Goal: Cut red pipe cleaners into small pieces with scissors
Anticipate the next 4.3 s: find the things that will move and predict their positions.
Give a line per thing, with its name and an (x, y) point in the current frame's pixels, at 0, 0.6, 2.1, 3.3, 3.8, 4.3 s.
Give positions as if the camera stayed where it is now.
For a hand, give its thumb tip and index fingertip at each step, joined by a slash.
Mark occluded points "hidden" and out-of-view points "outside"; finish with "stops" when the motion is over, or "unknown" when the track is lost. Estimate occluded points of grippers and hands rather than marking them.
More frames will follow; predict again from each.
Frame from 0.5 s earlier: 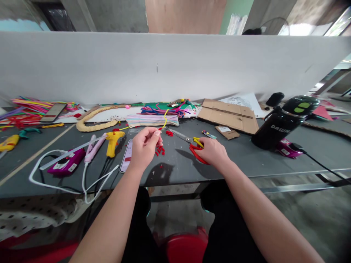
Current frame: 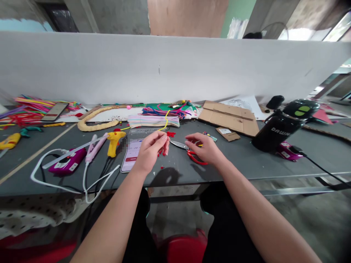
short red pipe cleaner: (169, 137) (178, 143) (180, 146) (183, 143) (185, 143) (182, 146)
left hand: (167, 138)/(169, 142) (176, 143)/(178, 145) (181, 149)/(184, 146) (183, 151)/(184, 140) (175, 140)/(173, 150) (183, 150)/(185, 147)
right hand: (187, 143)/(185, 140) (183, 143)/(184, 145) (181, 146)/(183, 151) (186, 143)/(186, 148) (187, 143)/(188, 148) (185, 144)/(186, 150)

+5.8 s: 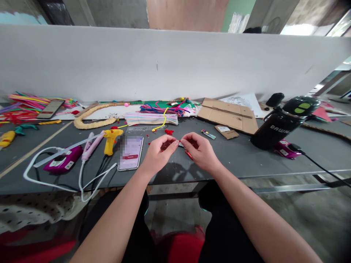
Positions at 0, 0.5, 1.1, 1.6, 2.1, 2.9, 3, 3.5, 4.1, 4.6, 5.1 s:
scissors with red and yellow handles: (184, 148) (187, 146) (186, 147) (186, 145) (183, 122) (176, 136) stops
short red pipe cleaner: (179, 140) (170, 136) (160, 129) (152, 125) (149, 120) (152, 120) (152, 120) (153, 121) stops
left hand: (179, 143)/(178, 144) (172, 136)/(171, 142) (160, 130)/(160, 135) (152, 125)/(153, 129) (150, 122)/(151, 127) (152, 122)/(152, 126) (152, 122)/(152, 127) (152, 122)/(151, 127) (152, 121)/(153, 125) stops
right hand: (182, 141)/(182, 143) (191, 147)/(193, 144) (193, 156)/(194, 149) (194, 153)/(196, 147) (183, 130)/(191, 129) (175, 144)/(186, 147) (175, 144)/(186, 147) (175, 144)/(186, 147) (177, 144)/(186, 147) (176, 145)/(186, 148) (175, 146)/(185, 148)

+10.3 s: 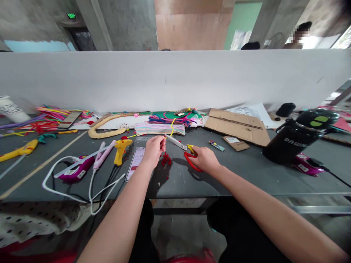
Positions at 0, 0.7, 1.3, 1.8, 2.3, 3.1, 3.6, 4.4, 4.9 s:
scissors with red and yellow handles: (186, 148) (186, 148) (186, 147) (187, 145) (191, 144) (194, 153) (192, 157) stops
short red pipe cleaner: (165, 136) (166, 136) (166, 136) (166, 136) (167, 134) (165, 135) (167, 138) (179, 167) (181, 164)
left hand: (166, 138)/(164, 143) (166, 138)/(164, 142) (167, 138)/(164, 141) (167, 137)/(165, 140) (168, 136)/(166, 140) (166, 136)/(165, 140) (168, 138)/(167, 143) (179, 169)/(177, 173) (180, 170)/(180, 171)
right hand: (187, 155)/(193, 156) (187, 155)/(193, 156) (187, 154)/(192, 152) (188, 152)/(193, 150) (192, 151)/(198, 152) (198, 159)/(205, 159) (199, 162)/(199, 157) (182, 168)/(181, 169) (183, 163)/(182, 167)

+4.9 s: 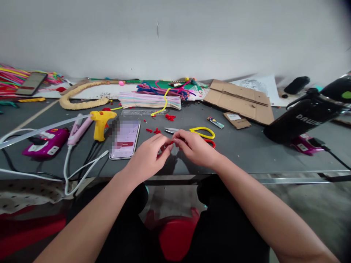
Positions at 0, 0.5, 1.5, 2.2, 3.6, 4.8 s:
scissors with red and yellow handles: (184, 132) (184, 132) (184, 132) (184, 132) (192, 137) (188, 134)
short red pipe cleaner: (173, 142) (176, 138) (187, 143) (186, 137) (158, 122) (160, 119)
left hand: (171, 148)/(172, 149) (175, 143)/(176, 147) (186, 148)/(185, 154) (182, 132)/(178, 148) (158, 119)/(157, 123) (159, 117)/(158, 124)
right hand: (176, 140)/(174, 145) (182, 133)/(179, 139) (191, 143)/(191, 149) (191, 135)/(191, 140) (200, 149)/(204, 143) (193, 142)/(198, 141)

